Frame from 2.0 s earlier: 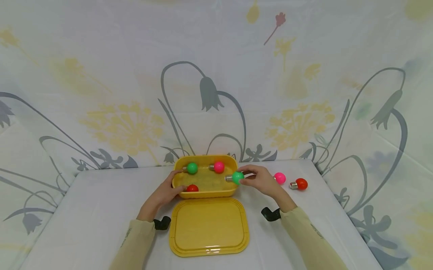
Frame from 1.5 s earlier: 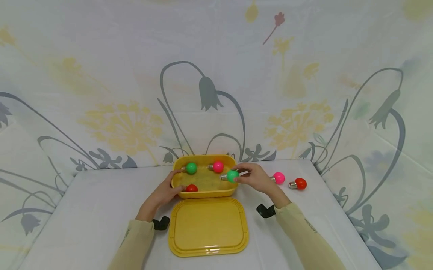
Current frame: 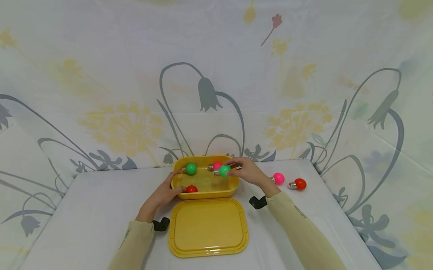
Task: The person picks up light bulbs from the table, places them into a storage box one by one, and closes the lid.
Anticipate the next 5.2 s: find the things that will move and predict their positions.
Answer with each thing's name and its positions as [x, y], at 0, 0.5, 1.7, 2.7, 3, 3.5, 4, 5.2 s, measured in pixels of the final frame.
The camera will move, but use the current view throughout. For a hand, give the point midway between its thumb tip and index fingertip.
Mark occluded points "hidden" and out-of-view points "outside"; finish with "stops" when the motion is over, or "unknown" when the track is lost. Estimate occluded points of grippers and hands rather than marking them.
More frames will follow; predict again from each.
green light bulb: [223, 171] [221, 171] [215, 169] [210, 169] [210, 169] [207, 169] [204, 169] [198, 173]
right hand: [226, 170] [224, 169] [218, 167] [213, 166] [213, 166] [209, 166] [207, 166] [202, 171]

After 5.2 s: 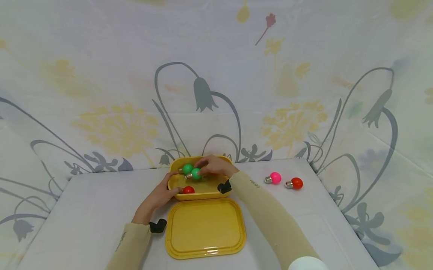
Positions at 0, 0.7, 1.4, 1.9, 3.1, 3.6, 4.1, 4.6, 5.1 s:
right hand: [198, 171] [197, 174] [197, 175] [196, 176] [199, 172] [202, 168] [205, 167] [211, 165] [217, 166]

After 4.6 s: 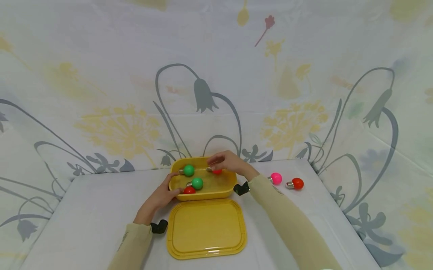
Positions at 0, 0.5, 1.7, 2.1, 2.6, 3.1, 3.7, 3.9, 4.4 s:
right hand: [212, 165] [218, 167] [247, 167] [259, 168] [273, 166] [279, 172] [273, 176] stops

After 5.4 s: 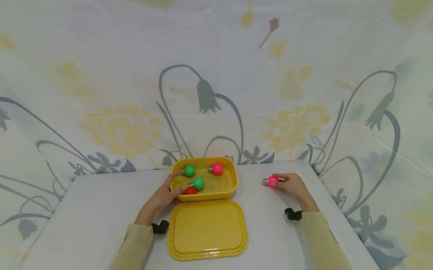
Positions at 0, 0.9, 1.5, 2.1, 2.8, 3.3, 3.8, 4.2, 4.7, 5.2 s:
pink light bulb: [272, 181] [272, 182] [272, 182] [271, 182] [269, 178] [267, 176] [265, 172] [264, 170] [259, 173] [252, 176]
right hand: [274, 179] [273, 180] [273, 181] [273, 180] [271, 176] [269, 175] [267, 170] [266, 168] [261, 171] [253, 175]

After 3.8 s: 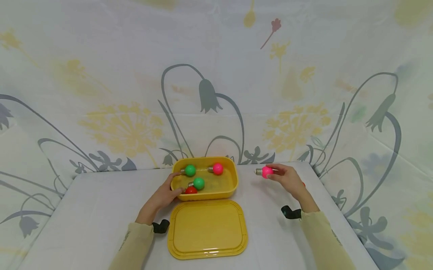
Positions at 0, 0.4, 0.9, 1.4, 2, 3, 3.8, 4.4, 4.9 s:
pink light bulb: [265, 173] [265, 170] [260, 173] [253, 176] [246, 176] [234, 177] [225, 172] [220, 170] [217, 167]
right hand: [268, 170] [266, 169] [261, 171] [254, 175] [247, 175] [236, 175] [228, 171] [223, 167] [219, 165]

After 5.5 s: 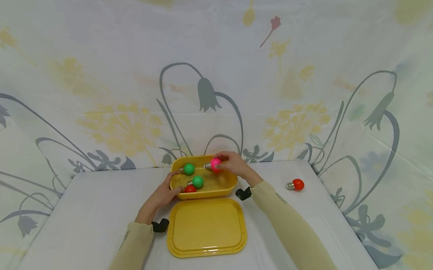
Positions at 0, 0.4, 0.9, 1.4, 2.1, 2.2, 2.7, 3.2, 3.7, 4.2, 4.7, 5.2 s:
pink light bulb: [214, 165] [211, 163] [208, 165] [208, 165] [206, 168] [205, 168] [205, 170] stops
right hand: [216, 162] [213, 162] [210, 163] [211, 163] [208, 165] stops

